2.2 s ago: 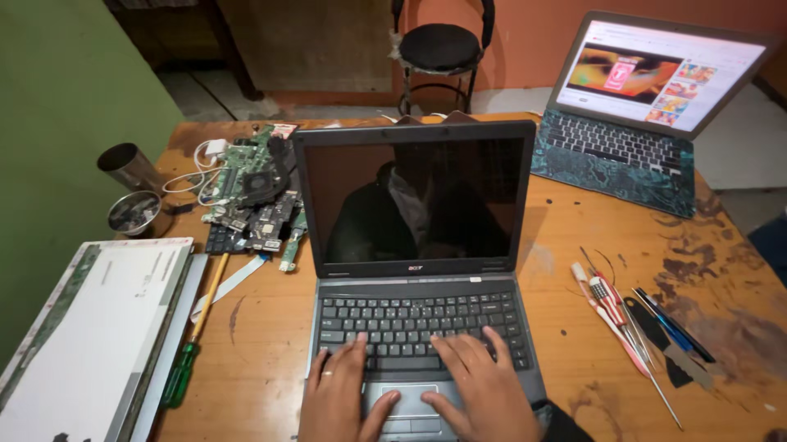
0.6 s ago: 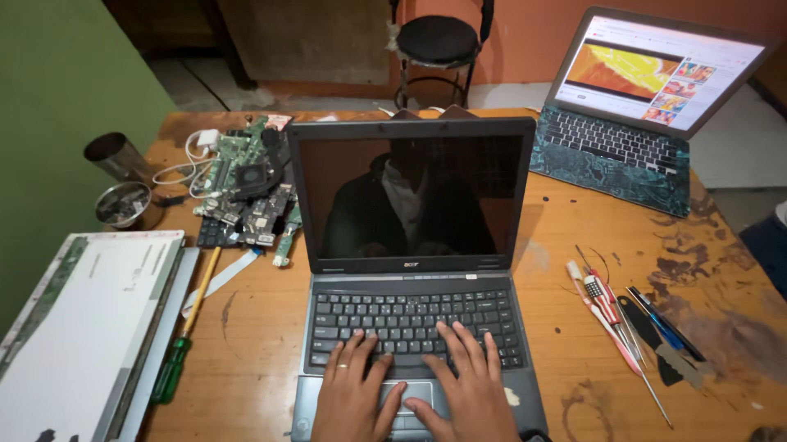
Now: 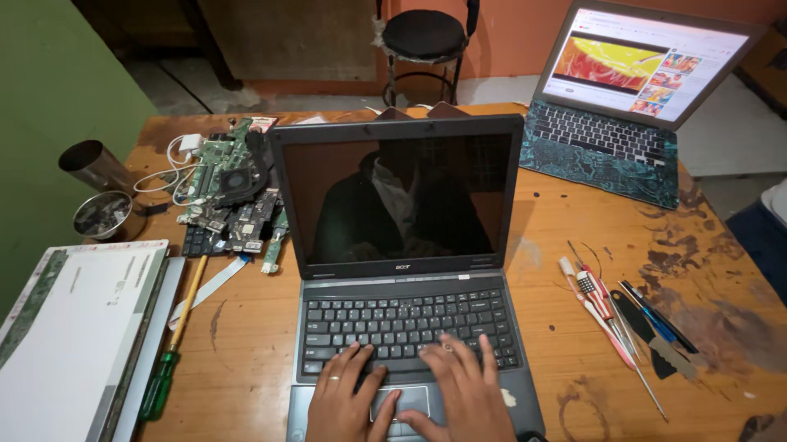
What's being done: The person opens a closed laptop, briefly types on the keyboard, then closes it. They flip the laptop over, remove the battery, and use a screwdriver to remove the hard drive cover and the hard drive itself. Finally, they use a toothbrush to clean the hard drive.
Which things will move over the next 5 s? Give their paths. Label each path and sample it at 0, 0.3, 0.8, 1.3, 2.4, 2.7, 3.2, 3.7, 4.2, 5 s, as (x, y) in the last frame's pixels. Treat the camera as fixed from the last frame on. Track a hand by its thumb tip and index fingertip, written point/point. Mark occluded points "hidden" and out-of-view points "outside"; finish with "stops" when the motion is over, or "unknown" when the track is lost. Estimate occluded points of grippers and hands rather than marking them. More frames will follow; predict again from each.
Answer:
left hand: (395, 395)/(381, 370) (395, 399)/(381, 374) (390, 399)/(375, 359) (396, 400)/(388, 370) (384, 404)/(379, 382) (382, 404)/(380, 385) (378, 410)/(375, 395) (378, 413)/(374, 395) (370, 410)/(367, 370) (353, 390)/(344, 351)
right hand: (400, 416)/(424, 361) (400, 417)/(427, 365) (397, 425)/(426, 361) (398, 425)/(422, 366) (386, 428)/(408, 368) (388, 428)/(408, 374) (382, 434)/(409, 369) (384, 435)/(407, 378) outside/(404, 379) (400, 375)/(423, 328)

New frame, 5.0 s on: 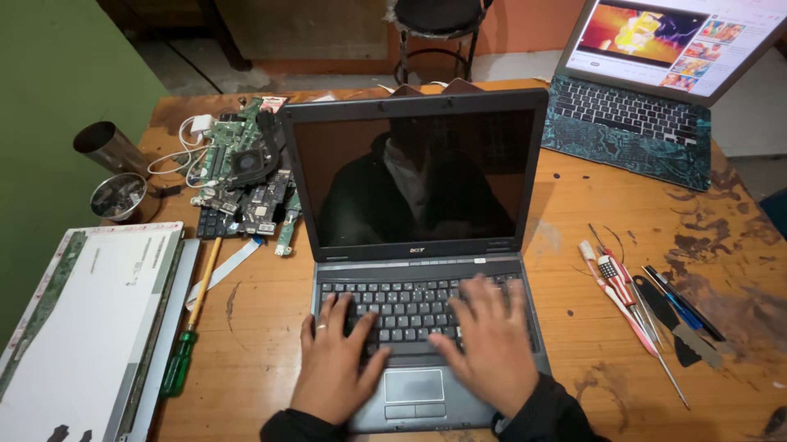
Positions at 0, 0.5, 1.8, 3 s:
black Acer laptop: (419, 274) (419, 274) (419, 274) (422, 342)
left hand: (382, 353)/(372, 315) (414, 405)/(403, 353) (393, 428)/(349, 359) (340, 378)/(327, 346)
right hand: (430, 338)/(452, 294) (436, 345)/(459, 306) (480, 287)/(489, 241) (479, 412)/(477, 408)

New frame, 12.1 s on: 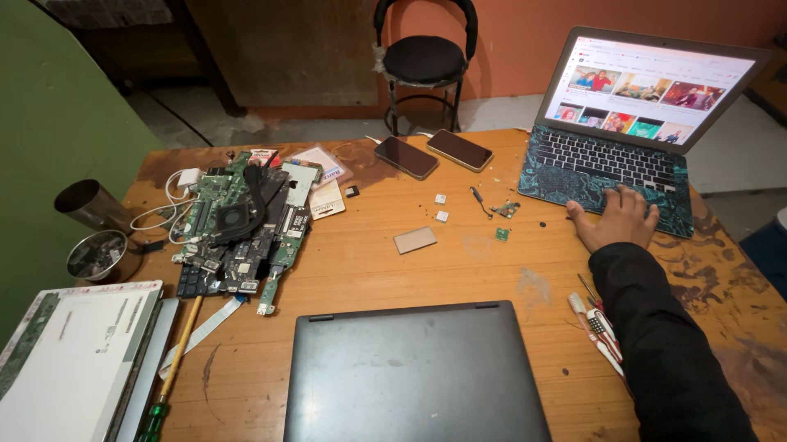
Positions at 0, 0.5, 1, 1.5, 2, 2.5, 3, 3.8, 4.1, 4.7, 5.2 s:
black Acer laptop: (414, 387) (414, 387) (414, 387) (414, 387) (411, 398) (417, 389) (443, 434) (418, 376) stops
right hand: (558, 191)/(604, 175) (560, 192)/(607, 175) (558, 187)/(594, 176) (666, 134)/(629, 156) (506, 418)/(530, 357) (542, 438)/(553, 368) outside/(570, 430) (533, 378)/(522, 335) (529, 374)/(519, 326) (535, 368)/(518, 334) (559, 214)/(591, 188)

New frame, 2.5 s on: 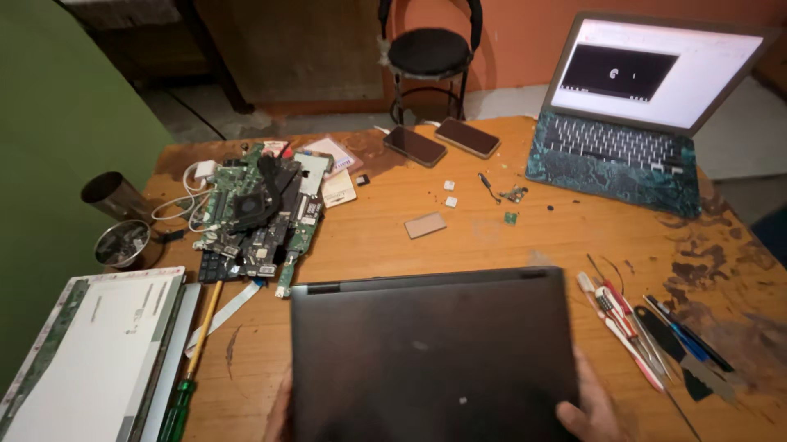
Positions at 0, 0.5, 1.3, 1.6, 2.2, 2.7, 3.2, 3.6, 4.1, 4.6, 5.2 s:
black Acer laptop: (435, 366) (465, 402) (437, 351) stops
left hand: (337, 393)/(299, 345) outside/(328, 421) (322, 350)/(347, 326) (314, 344)/(322, 315) (312, 349)/(323, 318) (313, 335)/(324, 316) (321, 332)/(327, 314) (318, 333)/(325, 314) (317, 332)/(323, 313) (316, 332)/(323, 314) (306, 335)/(321, 313)
right hand: (560, 405)/(568, 340) (599, 402)/(589, 386) (550, 347)/(539, 305) (546, 344)/(536, 298) (552, 339)/(534, 306) (573, 191)/(603, 164) (562, 189)/(586, 166) (560, 191)/(588, 166) (557, 192)/(588, 171) (557, 194)/(589, 171) (555, 196)/(595, 162)

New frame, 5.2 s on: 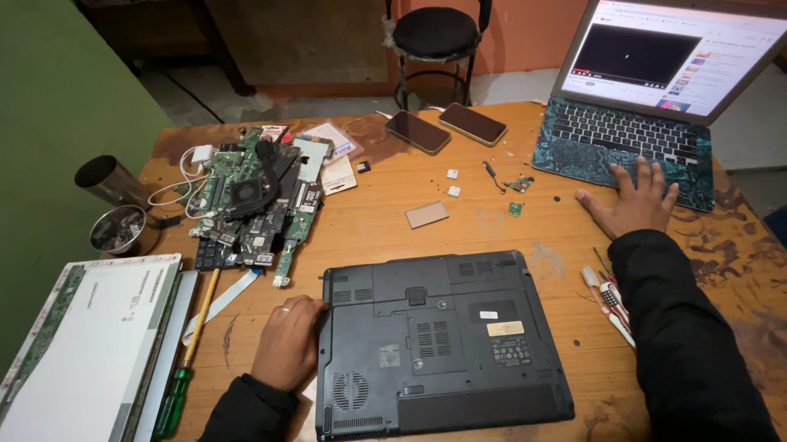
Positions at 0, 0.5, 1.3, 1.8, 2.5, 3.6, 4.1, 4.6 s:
left hand: (308, 326)/(322, 305) (297, 322)/(302, 303) (366, 440)/(317, 389) outside/(397, 402) outside/(395, 397) outside/(406, 394) outside/(405, 394) outside/(400, 395)
right hand: (566, 187)/(609, 151) (565, 186)/(621, 148) (537, 435)/(565, 360) (512, 433)/(544, 371) (512, 433)/(541, 372) (511, 432)/(572, 375) outside/(576, 377) outside/(481, 407)

